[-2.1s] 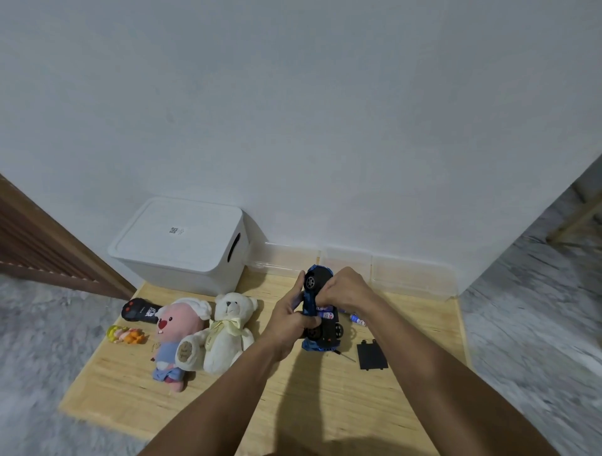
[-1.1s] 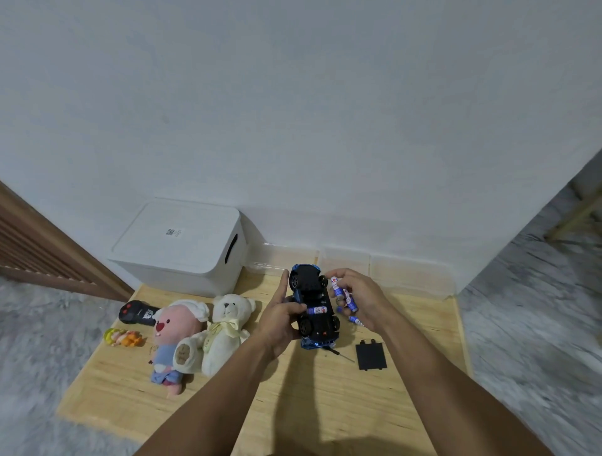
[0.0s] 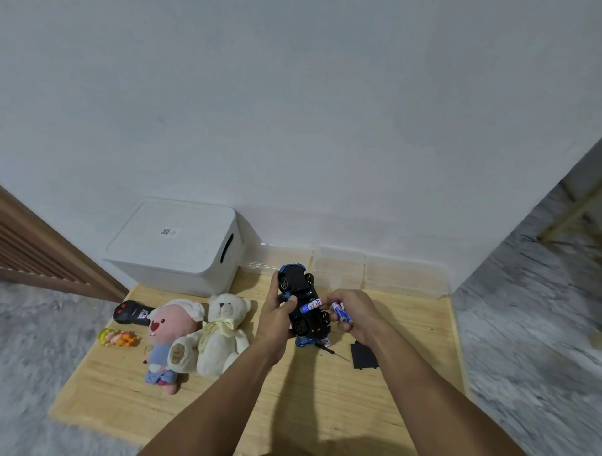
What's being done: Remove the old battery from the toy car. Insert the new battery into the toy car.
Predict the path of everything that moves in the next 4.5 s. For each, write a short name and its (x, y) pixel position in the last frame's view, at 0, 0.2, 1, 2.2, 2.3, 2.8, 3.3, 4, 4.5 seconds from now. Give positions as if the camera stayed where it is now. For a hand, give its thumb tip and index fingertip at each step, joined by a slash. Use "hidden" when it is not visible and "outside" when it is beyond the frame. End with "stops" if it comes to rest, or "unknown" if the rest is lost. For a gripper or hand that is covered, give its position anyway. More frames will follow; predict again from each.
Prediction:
blue toy car: (304, 306) (308, 305) (290, 295) (297, 310) stops
bunch of blue and white batteries: (341, 312) (335, 300) (345, 294) (356, 318) (368, 319) (400, 306) (408, 299) (408, 273) (400, 279)
left hand: (295, 299)/(285, 269) (300, 299)/(289, 268) (281, 281)/(296, 281) (309, 322)/(287, 301) (305, 326)/(287, 303) (367, 299)/(360, 281) (392, 281)/(386, 268) (394, 270)/(383, 253) (391, 286)/(377, 267)
right hand: (327, 301)/(321, 306) (313, 299)/(323, 296) (340, 271)/(330, 277) (354, 304)/(346, 296) (366, 305)/(359, 295) (403, 299)/(399, 289) (411, 283)/(407, 279) (422, 260)/(418, 263) (424, 283)/(420, 287)

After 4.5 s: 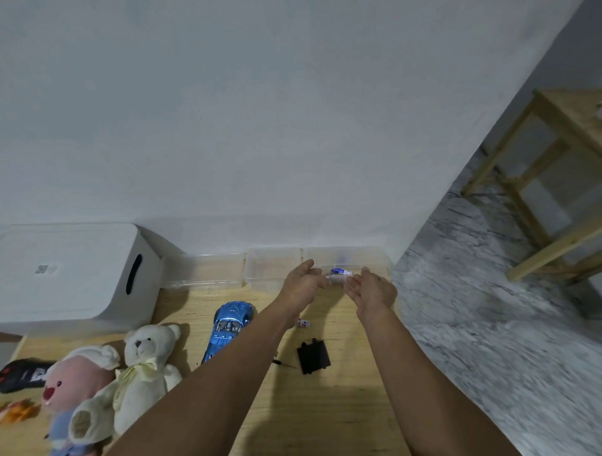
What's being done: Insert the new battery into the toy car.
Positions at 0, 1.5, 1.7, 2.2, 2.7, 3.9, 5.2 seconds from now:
blue toy car: (228, 329) (228, 329) (230, 333) (220, 335) (204, 318) (214, 304) (224, 307)
blue and white battery: (302, 323) (302, 323) (291, 320) (288, 314) (233, 294) (218, 283) (227, 287)
left hand: (327, 285)/(313, 263) (257, 314)/(255, 303) (248, 333)/(220, 312) (235, 336)/(211, 315) (206, 303)/(224, 299) (202, 284)/(205, 262) (216, 289)/(217, 262)
right hand: (361, 271)/(358, 274) (308, 304)/(306, 301) (293, 321)/(290, 318) (296, 316)/(292, 310) (242, 289)/(237, 281) (231, 274)/(235, 275) (257, 298)/(243, 294)

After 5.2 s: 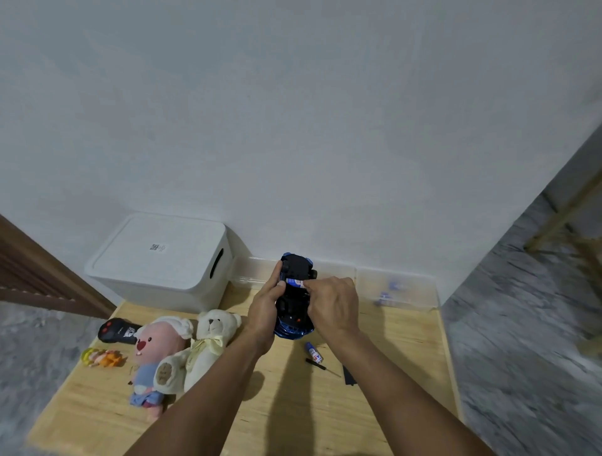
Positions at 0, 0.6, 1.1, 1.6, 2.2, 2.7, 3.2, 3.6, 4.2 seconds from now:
blue toy car: (294, 296) (294, 304) (296, 300) (278, 320) (275, 327) (281, 324) (284, 327) (283, 320) (288, 316)
blue and white battery: (295, 283) (295, 291) (296, 288) (280, 308) (277, 314) (279, 308) (283, 306) (286, 304) (291, 302)
blue and white battery: (314, 353) (314, 353) (314, 353) (314, 353) (312, 326) (286, 310) (284, 313) (282, 306) (290, 308)
left hand: (285, 283)/(288, 261) (282, 291)/(286, 271) (282, 287)/(293, 264) (269, 309)/(277, 284) (264, 316)/(269, 290) (271, 313)/(282, 289) (272, 318)/(279, 289) (273, 303)/(281, 282) (282, 301)/(279, 278)
right hand: (317, 299)/(306, 292) (313, 299)/(304, 288) (304, 293)/(312, 291) (314, 344)/(312, 343) (316, 326)/(314, 326) (288, 308)/(296, 296) (280, 309)/(281, 305) (287, 310)/(287, 307) (296, 312)/(307, 298)

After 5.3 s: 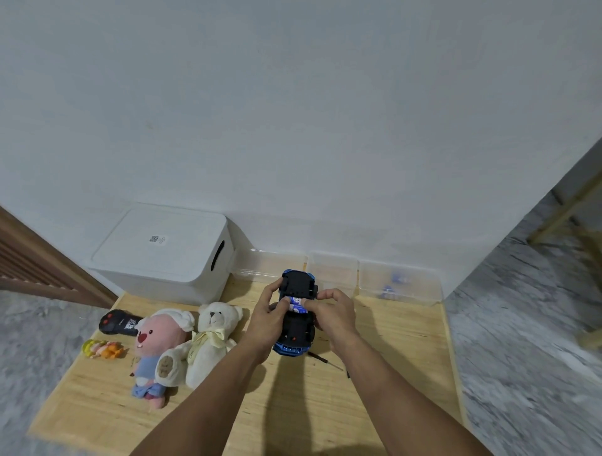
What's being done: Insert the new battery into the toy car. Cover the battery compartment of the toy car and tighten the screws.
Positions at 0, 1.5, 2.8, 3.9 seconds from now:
blue toy car: (295, 313) (289, 313) (291, 312) (295, 325)
blue and white battery: (297, 300) (288, 300) (292, 300) (298, 313)
blue and white battery: (297, 307) (285, 306) (291, 306) (298, 320)
blue and white battery: hidden (300, 307) (294, 314) (297, 326)
black battery cover: (348, 373) (348, 373) (348, 373) (353, 362)
left hand: (287, 299)/(287, 279) (278, 317)/(280, 279) (291, 310)/(281, 278) (287, 314)/(284, 294)
right hand: (302, 302)/(315, 299) (307, 304)/(298, 301) (308, 310)/(307, 297) (351, 374)/(358, 336)

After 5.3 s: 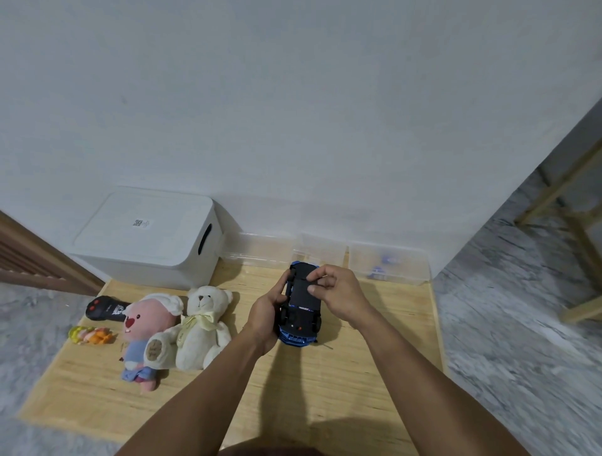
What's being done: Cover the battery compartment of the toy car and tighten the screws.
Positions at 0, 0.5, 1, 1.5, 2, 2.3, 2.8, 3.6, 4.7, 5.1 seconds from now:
blue toy car: (299, 305) (298, 305) (295, 307) (296, 307) (269, 310) (268, 313) (268, 317) (273, 319) (271, 319) (276, 316)
black battery cover: (305, 294) (302, 295) (298, 298) (298, 303) (270, 308) (268, 310) (269, 314) (273, 317) (272, 316) (277, 313)
small black screwdriver: (324, 345) (324, 345) (316, 342) (310, 339) (303, 336) (307, 331) (315, 315) (306, 341) (303, 340) (318, 298)
left hand: (286, 302)/(297, 273) (284, 302)/(295, 274) (281, 305)/(293, 276) (292, 294)/(288, 273) (261, 299)/(254, 278) (259, 300)/(251, 280) (261, 303)/(253, 283) (264, 308)/(255, 283) (263, 307)/(254, 284) (269, 304)/(262, 279)
right hand: (308, 289)/(308, 281) (306, 288)/(304, 280) (304, 293)/(300, 281) (308, 291)/(306, 286) (315, 331)/(306, 327) (319, 330)/(308, 326) (315, 316)/(310, 318) (313, 339)/(308, 343) (309, 335)/(306, 337) (309, 296)/(307, 299)

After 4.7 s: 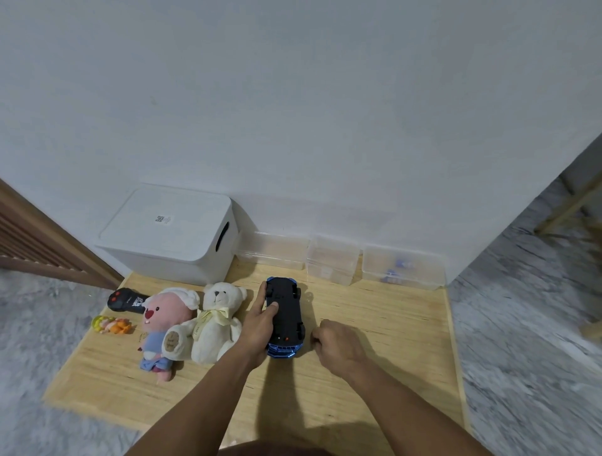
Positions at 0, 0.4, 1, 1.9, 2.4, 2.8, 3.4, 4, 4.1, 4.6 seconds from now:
blue toy car: (284, 317) (290, 314) (302, 309) (303, 312) (303, 314) (305, 313) stops
black battery cover: (286, 314) (292, 311) (303, 305) (304, 308) (304, 310) (305, 310) stops
small black screwdriver: (316, 339) (332, 298) (322, 290) (323, 295) (322, 299) stops
left hand: (277, 305)/(268, 282) (283, 302)/(277, 277) (297, 297)/(292, 270) (297, 300)/(293, 273) (297, 302)/(295, 273) (299, 303)/(297, 273) (301, 300)/(296, 271) stops
right hand: (321, 335)/(318, 336) (322, 296)/(320, 299) (310, 286)/(308, 288) (313, 294)/(310, 296) (313, 295)/(315, 299) (316, 294)/(319, 301) (318, 299)/(317, 303) (317, 303)/(316, 303) (318, 300)/(317, 302) (317, 297)/(316, 299)

